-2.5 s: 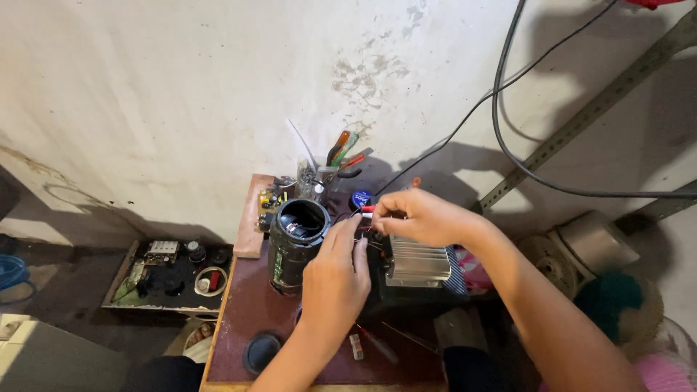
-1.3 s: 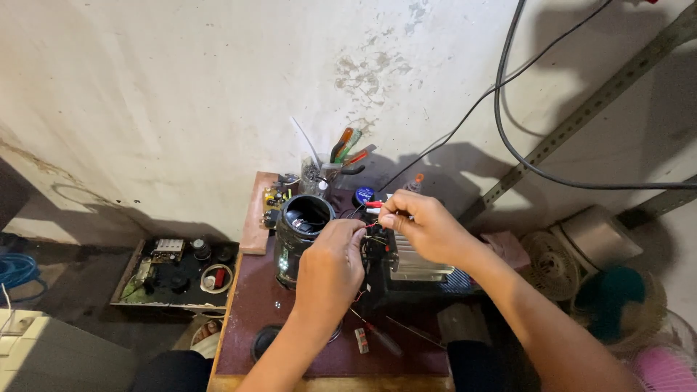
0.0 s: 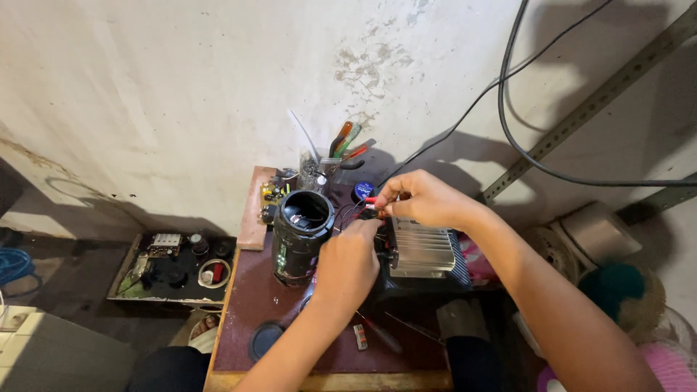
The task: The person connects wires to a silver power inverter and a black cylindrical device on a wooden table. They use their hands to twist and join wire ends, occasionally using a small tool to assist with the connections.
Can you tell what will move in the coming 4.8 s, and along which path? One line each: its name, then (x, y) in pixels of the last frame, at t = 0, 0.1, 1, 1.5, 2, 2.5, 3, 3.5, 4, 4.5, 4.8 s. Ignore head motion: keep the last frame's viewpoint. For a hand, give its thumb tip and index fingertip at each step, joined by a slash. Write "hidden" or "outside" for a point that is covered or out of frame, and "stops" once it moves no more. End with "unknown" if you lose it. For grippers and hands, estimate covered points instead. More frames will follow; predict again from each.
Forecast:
thin yellow-green speaker wires: (380, 238) (381, 239) (382, 234) (382, 235) (380, 235) (381, 236) (369, 228) (370, 234) (371, 234) (372, 234) (379, 235)
left hand: (366, 241)/(381, 227) (365, 239)/(381, 227) (368, 242)/(378, 232) (372, 238)/(381, 234) (368, 238)/(378, 231) (370, 231)/(373, 219) (362, 232)/(361, 218) (357, 235)/(354, 226) (358, 236)/(354, 235) (357, 236)/(360, 231) (363, 253)/(374, 228)
right hand: (388, 210)/(378, 209) (388, 207)/(377, 205) (386, 209)/(376, 206) (386, 208)/(378, 205) (383, 211)/(376, 206) (379, 208)/(370, 199) (376, 226)/(370, 218) (367, 217)/(375, 220) (370, 216)/(384, 222) (377, 204)/(377, 212) (384, 210)/(372, 202)

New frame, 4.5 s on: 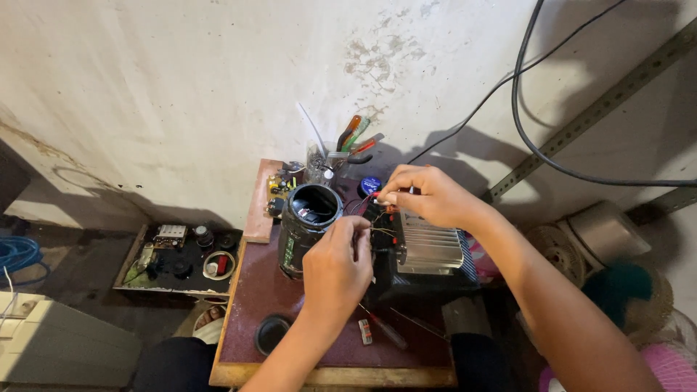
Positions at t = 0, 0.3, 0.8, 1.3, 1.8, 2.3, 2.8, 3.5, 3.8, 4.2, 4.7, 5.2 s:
left hand: (365, 232)/(368, 226) (370, 248)/(381, 224) (365, 248)/(383, 223) (365, 246)/(386, 226) (367, 244)/(386, 224) (366, 243)/(385, 224) (372, 241)/(376, 217) (372, 241)/(380, 223) (373, 238)/(373, 223) (371, 237)/(370, 225) (369, 240)/(373, 236) (365, 246)/(369, 246)
right hand: (386, 199)/(385, 208) (392, 205)/(379, 197) (383, 208)/(375, 203) (382, 210)/(377, 205) (384, 211)/(378, 209) (387, 216)/(381, 215) (382, 210)/(376, 208) (384, 209)/(378, 205) (386, 211)/(380, 207) (391, 224)/(397, 222) (380, 230)/(386, 239) (387, 235)/(387, 228)

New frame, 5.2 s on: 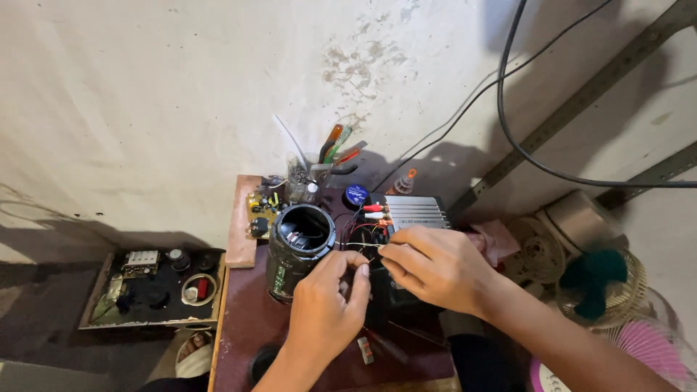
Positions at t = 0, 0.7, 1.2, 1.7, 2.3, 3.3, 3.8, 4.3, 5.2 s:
left hand: (362, 270)/(366, 269) (369, 273)/(370, 272) (366, 271)/(370, 277) (367, 272)/(370, 278) (367, 271)/(372, 271) (376, 275)/(379, 272) (370, 273)/(375, 275) (376, 275)/(379, 273) (361, 265)/(368, 250)
right hand: (386, 259)/(385, 251) (383, 267)/(383, 269) (387, 262)/(387, 253) (379, 271)/(383, 266) (391, 259)/(388, 256) (388, 270)/(393, 277) (385, 273)/(388, 265) (391, 269)/(392, 278) (391, 245)/(387, 252)

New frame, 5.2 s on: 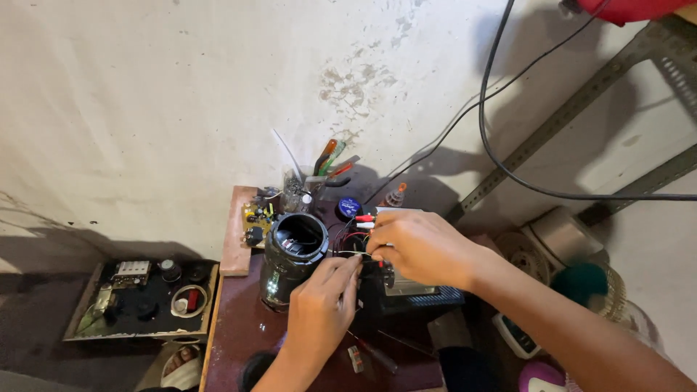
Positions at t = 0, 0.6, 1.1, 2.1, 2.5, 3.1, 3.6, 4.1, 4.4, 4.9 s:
left hand: (351, 271)/(358, 256) (350, 269)/(355, 254) (352, 271)/(357, 256) (390, 292)/(371, 258) (398, 284)/(370, 251) stops
right hand: (380, 252)/(376, 259) (378, 256)/(382, 260) (396, 244)/(393, 254) (365, 246)/(370, 252) (362, 239)/(368, 244) (367, 241)/(371, 245) (367, 245)/(371, 249) (369, 246)/(373, 250) (368, 246)/(374, 250) (374, 246)/(375, 251)

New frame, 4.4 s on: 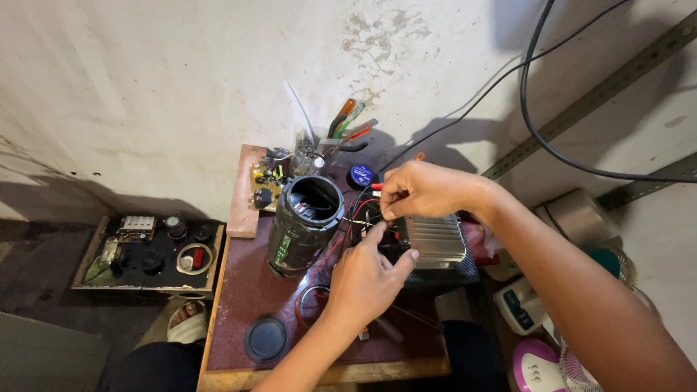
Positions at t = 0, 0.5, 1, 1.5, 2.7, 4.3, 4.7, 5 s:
left hand: (412, 254)/(386, 224) (413, 255)/(387, 224) (412, 261)/(384, 220) (337, 248)/(343, 251) (322, 328)/(324, 325) unknown
right hand: (385, 215)/(390, 219) (391, 215)/(391, 220) (388, 214)/(390, 219) (387, 208)/(390, 211) (398, 183)/(391, 182) (411, 208)/(405, 190) (412, 209)/(407, 192) (412, 212)/(412, 196)

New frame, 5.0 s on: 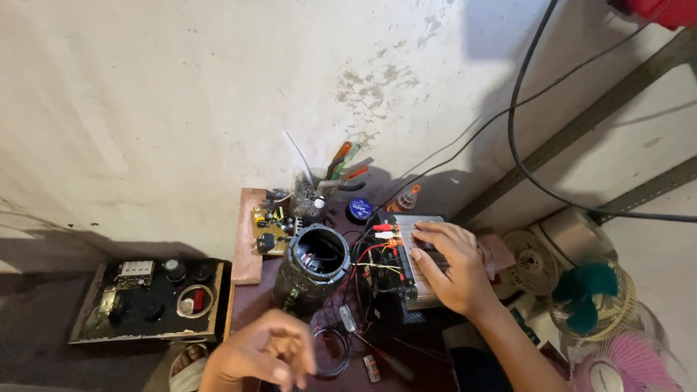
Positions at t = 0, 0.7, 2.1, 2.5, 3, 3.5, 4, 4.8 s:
left hand: (288, 377)/(312, 368) (239, 323)/(248, 332) (358, 231)/(354, 231) (370, 226)/(362, 227) (370, 217)/(359, 212) (364, 220)/(359, 222) (363, 225)/(365, 227) (355, 235)/(361, 237)
right hand: (416, 253)/(413, 236) (412, 234)/(391, 221) (401, 233)/(396, 225) (404, 231)/(400, 224) stops

